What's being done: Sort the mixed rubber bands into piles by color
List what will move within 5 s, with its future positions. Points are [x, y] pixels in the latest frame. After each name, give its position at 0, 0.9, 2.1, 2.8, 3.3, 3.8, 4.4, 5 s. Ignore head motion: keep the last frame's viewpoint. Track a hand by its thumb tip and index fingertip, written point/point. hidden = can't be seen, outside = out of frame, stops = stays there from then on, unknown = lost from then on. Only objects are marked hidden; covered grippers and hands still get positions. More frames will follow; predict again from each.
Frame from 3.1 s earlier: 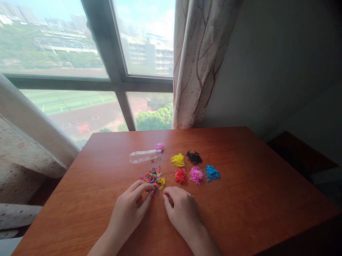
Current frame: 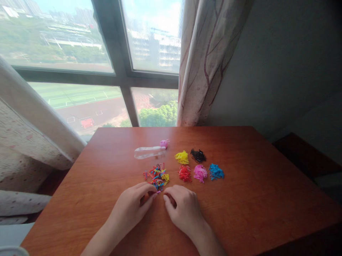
pink rubber band: [159, 192] [189, 166] hidden hidden hidden hidden hidden hidden
black rubber band: hidden [160, 193] [165, 193] [204, 153] hidden hidden hidden hidden
left hand: [153, 195]/[157, 195] [181, 166]/[184, 168] [165, 177]/[167, 178] [151, 196]/[160, 195] [148, 187]/[151, 188] [148, 189]/[150, 194] [151, 191]/[156, 193] [149, 194]/[154, 196]
right hand: [168, 197]/[166, 199] [167, 195]/[164, 197] [171, 195]/[167, 197] [207, 154]/[205, 156] [200, 157]/[198, 159] [173, 188]/[168, 191] stops

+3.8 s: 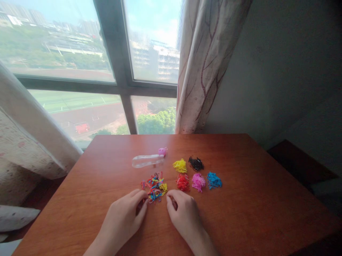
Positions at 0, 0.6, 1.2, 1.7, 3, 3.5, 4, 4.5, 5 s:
pink rubber band: hidden [155, 201] [154, 203] [163, 200] hidden hidden hidden hidden hidden
left hand: [146, 200]/[148, 205] [149, 202]/[154, 204] [147, 205]/[152, 207] [157, 201]/[160, 203] [163, 186]/[166, 187] [149, 202]/[153, 202] [149, 203]/[153, 206] stops
right hand: [171, 199]/[167, 202] [171, 199]/[166, 203] [171, 200]/[167, 205] [170, 200]/[166, 204] [172, 201]/[167, 203] [171, 200]/[165, 196] [168, 200]/[161, 196] [165, 202]/[163, 205] [166, 201]/[164, 205]

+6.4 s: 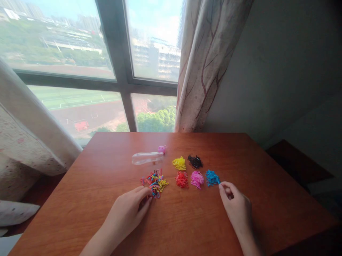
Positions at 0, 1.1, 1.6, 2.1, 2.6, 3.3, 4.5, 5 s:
right hand: [221, 186]/[221, 187] [175, 197]/[173, 203] [170, 198]/[168, 204] [169, 198]/[168, 204] [169, 199]/[168, 205] [169, 199]/[168, 204] [165, 198]/[163, 192] [167, 198]/[162, 199]

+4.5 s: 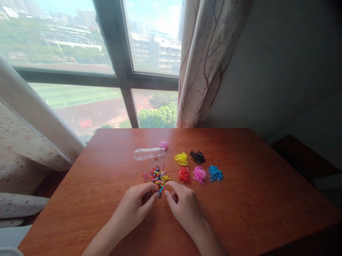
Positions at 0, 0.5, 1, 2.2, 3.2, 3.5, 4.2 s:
blue rubber band: [161, 190] [160, 190] [158, 188] [162, 193] [220, 175] hidden hidden
left hand: [157, 195]/[158, 199] [156, 192]/[157, 195] [155, 190]/[155, 193] [156, 196]/[159, 198] [152, 194]/[157, 195] [152, 193]/[156, 191] [154, 192]/[157, 192]
right hand: [168, 192]/[165, 187] [169, 193]/[165, 193] [169, 192]/[165, 194] [168, 196]/[164, 196] [224, 178]/[223, 177] [208, 181]/[205, 179] [176, 194]/[171, 195]

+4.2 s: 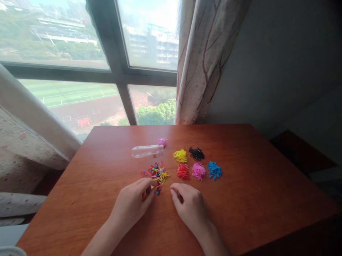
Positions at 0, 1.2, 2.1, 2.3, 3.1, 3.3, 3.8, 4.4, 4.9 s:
blue rubber band: hidden [155, 193] [155, 193] [155, 193] [153, 193] [153, 193] [176, 184] [217, 175] hidden
left hand: [153, 190]/[156, 189] [162, 172]/[164, 172] [149, 182]/[152, 181] [148, 186]/[152, 182] [146, 186]/[147, 191] [146, 187]/[147, 191] [146, 189]/[149, 190] [148, 188]/[153, 189] [150, 192]/[155, 194]
right hand: [175, 191]/[170, 192] [177, 196]/[174, 201] [172, 188]/[169, 190] [170, 187]/[166, 188] [159, 195]/[156, 197] [160, 194]/[157, 198] [180, 185]/[178, 191] [220, 176]/[219, 177] [203, 180]/[200, 181]

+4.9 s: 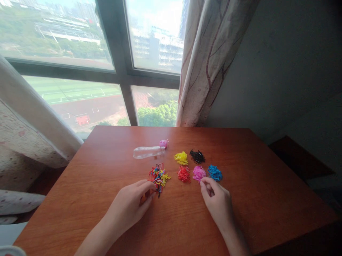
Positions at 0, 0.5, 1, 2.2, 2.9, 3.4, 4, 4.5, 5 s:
black rubber band: [159, 195] [161, 190] [166, 184] [195, 149] hidden hidden hidden hidden hidden
yellow rubber band: hidden hidden hidden hidden [167, 177] [166, 178] [169, 180] [181, 159] [178, 157]
left hand: [150, 193]/[155, 196] [155, 196]/[157, 202] [160, 189]/[164, 191] [196, 148]/[195, 143] [146, 180]/[147, 180] [151, 187]/[155, 190] [147, 185]/[149, 189] stops
right hand: [203, 183]/[201, 184] [176, 191]/[172, 194] [175, 195]/[172, 198] [175, 196]/[170, 197] [174, 192]/[170, 195] [171, 183]/[168, 179] [171, 183]/[168, 186] [184, 160]/[182, 161] [181, 158]/[180, 160]

